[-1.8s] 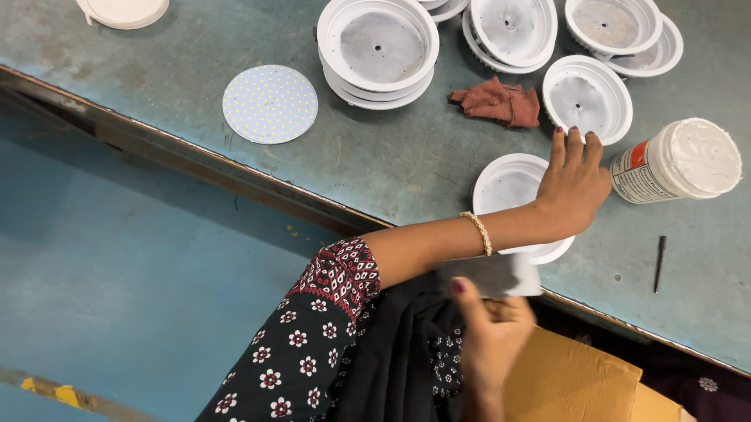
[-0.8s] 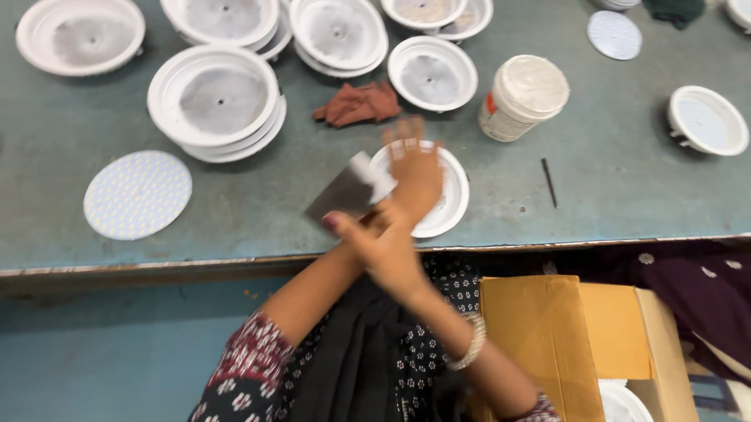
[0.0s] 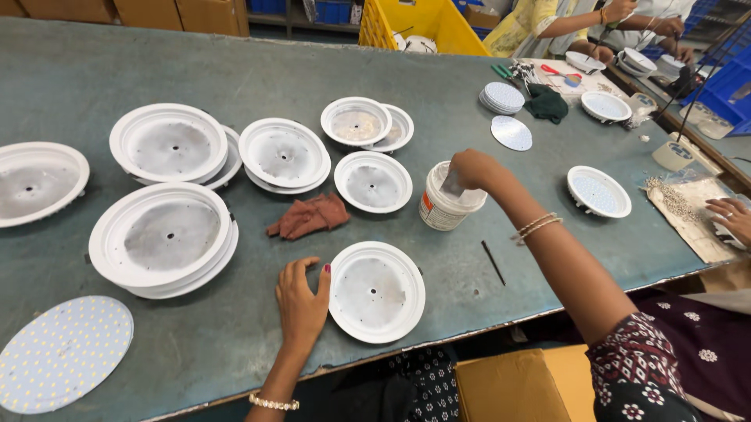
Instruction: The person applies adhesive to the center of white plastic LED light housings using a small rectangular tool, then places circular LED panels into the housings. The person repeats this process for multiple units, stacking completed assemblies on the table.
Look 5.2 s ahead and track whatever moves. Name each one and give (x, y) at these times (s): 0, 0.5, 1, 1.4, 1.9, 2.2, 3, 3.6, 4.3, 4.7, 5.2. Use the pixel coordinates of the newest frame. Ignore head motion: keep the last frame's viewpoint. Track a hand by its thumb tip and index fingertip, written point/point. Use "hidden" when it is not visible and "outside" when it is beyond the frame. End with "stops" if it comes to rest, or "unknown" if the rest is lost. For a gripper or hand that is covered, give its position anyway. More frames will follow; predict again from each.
flat metal scraper: (453, 181) (465, 180) (488, 165) (495, 169) (470, 202) (404, 248) (423, 248) (412, 252) (403, 298) (420, 289) (412, 298)
white round light housing: (375, 292) (375, 292) (375, 290) (381, 278) (396, 261) (397, 262) (402, 278) (402, 283) (394, 277) (401, 283) (404, 289)
left hand: (328, 271)/(316, 261) (334, 272)/(321, 263) (343, 275)/(329, 284) (351, 247)/(344, 268) (361, 229)/(364, 251) (360, 235)/(362, 258) (385, 250)/(380, 264) (391, 246)/(383, 264) (374, 229)/(365, 250) (386, 237)/(375, 259) (386, 256)/(379, 275)
right hand: (454, 189)/(451, 177) (468, 178)/(461, 176) (488, 163)/(480, 159) (496, 164)/(489, 157) (477, 205)/(469, 196) (417, 268)/(407, 247) (428, 247)/(423, 248) (407, 255)/(406, 241) (422, 308)/(400, 299) (421, 294)/(412, 279) (410, 299)/(409, 292)

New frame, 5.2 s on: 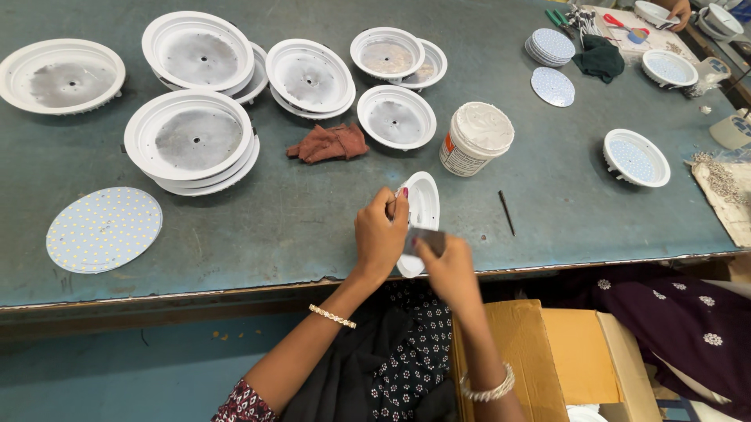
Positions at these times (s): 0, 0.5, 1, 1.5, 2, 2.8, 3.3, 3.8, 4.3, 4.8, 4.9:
flat metal scraper: (424, 243) (427, 250) (432, 228) (432, 201) (435, 203) (426, 211) (434, 226) (416, 259) (415, 230) (413, 260) (427, 255)
left hand: (404, 196)/(394, 214) (397, 191)/(387, 213) (394, 194)/(385, 214) (394, 208)/(386, 226) (392, 203)/(383, 224) (389, 191)/(378, 213) (391, 190)/(379, 214) (389, 193)/(378, 218) (387, 193)/(377, 218) (380, 189)/(371, 216) (382, 189)/(373, 216)
right hand: (422, 243)/(422, 237) (425, 254)/(419, 240) (431, 230)/(423, 215) (424, 204)/(424, 194) (430, 206)/(428, 193) (425, 210)/(414, 197) (434, 231)/(424, 217) (417, 258)/(407, 244) (414, 233)/(407, 219) (426, 273)/(401, 257) (438, 262)/(415, 248)

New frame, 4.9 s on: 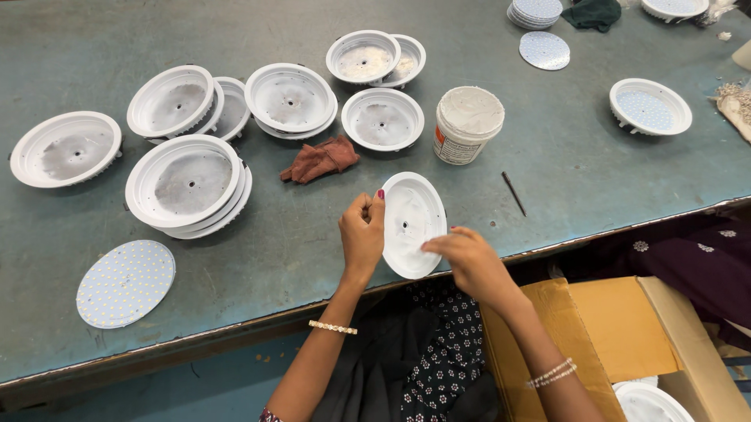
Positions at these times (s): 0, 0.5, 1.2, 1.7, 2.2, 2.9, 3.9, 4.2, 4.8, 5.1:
flat metal scraper: (437, 251) (429, 252) (425, 201) (433, 205) (400, 249) (427, 259) (441, 218) (441, 218) (439, 214) (416, 217)
white round light housing: (411, 225) (411, 229) (413, 231) (413, 231) (411, 229) (407, 229) (389, 228) stops
round LED panel: (126, 284) (126, 284) (126, 284) (126, 284) (126, 284) (126, 284) (126, 284) (127, 280) (79, 246) (304, 241)
left hand: (380, 193)/(376, 221) (381, 202)/(378, 229) (385, 208)/(385, 233) (383, 207)/(384, 235) (374, 202)/(380, 222) (370, 204)/(374, 226) (190, 243)/(98, 256) (184, 259)/(97, 265) (116, 225)/(49, 227) (259, 235)/(322, 200)
right hand: (449, 255)/(423, 245) (427, 258)/(421, 244) (421, 193)/(425, 186) (429, 199)/(433, 189) (407, 261)/(389, 244) (427, 259)/(417, 248) (448, 215)/(440, 208) (448, 214)/(442, 206) (448, 216)/(438, 203) (424, 231)/(411, 208)

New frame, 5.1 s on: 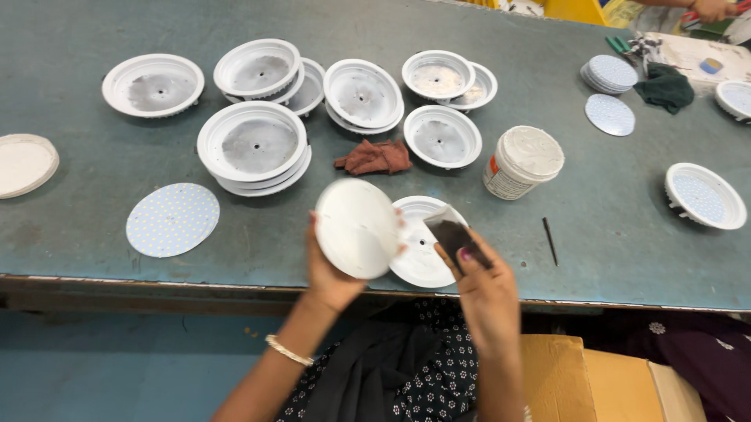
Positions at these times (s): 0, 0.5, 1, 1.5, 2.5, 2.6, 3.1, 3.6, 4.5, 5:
flat metal scraper: (455, 238) (406, 248) (428, 238) (451, 268) (468, 274) (474, 257) (433, 294) (436, 288) (437, 292) (445, 273)
round LED panel: (357, 229) (416, 251) (410, 260) (413, 263) (433, 263) (434, 264) (432, 256) stops
left hand: (307, 212)/(370, 197) (375, 235)/(428, 234) (378, 244)/(413, 240) (386, 251)/(420, 249) (420, 260)/(441, 240) (418, 258)/(443, 247) (405, 232)/(443, 239) (402, 223)/(445, 232) (397, 233)/(434, 225) (400, 236)/(440, 231)
right hand: (460, 254)/(453, 228) (410, 286)/(407, 245) (436, 248)/(433, 225) (441, 267)/(440, 251) (456, 267)/(461, 254) (462, 254)/(466, 239) (430, 291)/(433, 273) (446, 289)/(430, 264) (443, 310)/(441, 279) (452, 289)/(448, 265)

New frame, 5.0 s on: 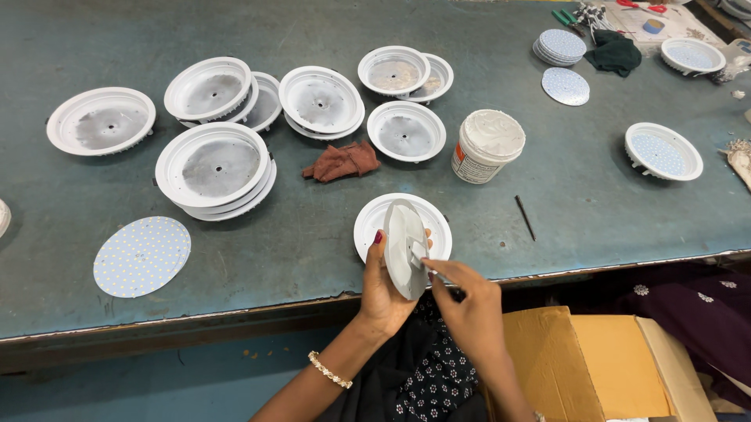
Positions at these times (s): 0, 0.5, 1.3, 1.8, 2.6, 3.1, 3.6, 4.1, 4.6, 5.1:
flat metal scraper: (425, 265) (440, 268) (460, 274) (423, 265) (411, 310) (414, 256) (435, 254) (450, 284) (441, 315) (429, 322)
round LED panel: (406, 249) (405, 250) (409, 249) (410, 258) (400, 261) (404, 275) (414, 280) (406, 277) (397, 274) (401, 270)
left hand: (375, 236)/(415, 225) (379, 248)/(412, 225) (420, 280)/(398, 207) (379, 235)/(420, 234) (364, 226)/(418, 228) (375, 244)/(418, 243) (383, 248)/(429, 248) (369, 244)/(425, 249) (355, 240)/(417, 237) (359, 239)/(422, 237)
right hand: (434, 280)/(426, 257) (437, 270)/(435, 254) (445, 277)/(442, 269) (417, 261)/(413, 241) (413, 308)/(400, 289) (419, 262)/(408, 238) (433, 255)/(427, 233) (440, 284)/(430, 261) (451, 318)/(429, 293) (427, 322)/(414, 299)

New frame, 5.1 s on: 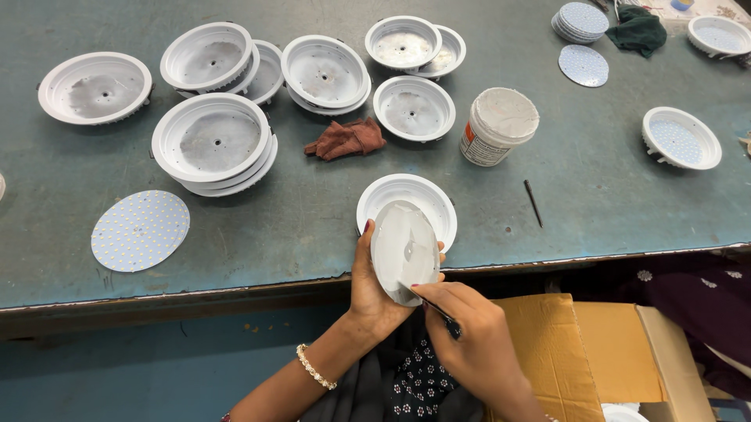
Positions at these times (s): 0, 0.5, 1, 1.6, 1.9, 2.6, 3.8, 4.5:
flat metal scraper: (432, 307) (437, 311) (454, 311) (438, 293) (515, 208) (492, 213) (487, 215) (487, 217)
white round light housing: (406, 218) (406, 218) (406, 218) (406, 218) (406, 218) (406, 218) (388, 225) (386, 226)
round LED panel: (405, 253) (405, 249) (407, 249) (392, 234) (407, 196) (376, 223) (360, 224) (359, 224)
left hand: (363, 220)/(428, 221) (362, 214)/(428, 217) (359, 213)/(430, 214) (342, 207)/(403, 197) (421, 227)/(403, 175) (386, 245)/(393, 214) (326, 228)/(317, 217) (324, 228)/(314, 221)
right hand: (430, 307)/(418, 283) (451, 310)/(421, 288) (463, 313)/(439, 287) (468, 320)/(445, 276) (516, 215)/(513, 208) (499, 217)/(491, 208) (495, 218)/(484, 211) (495, 219)/(485, 213)

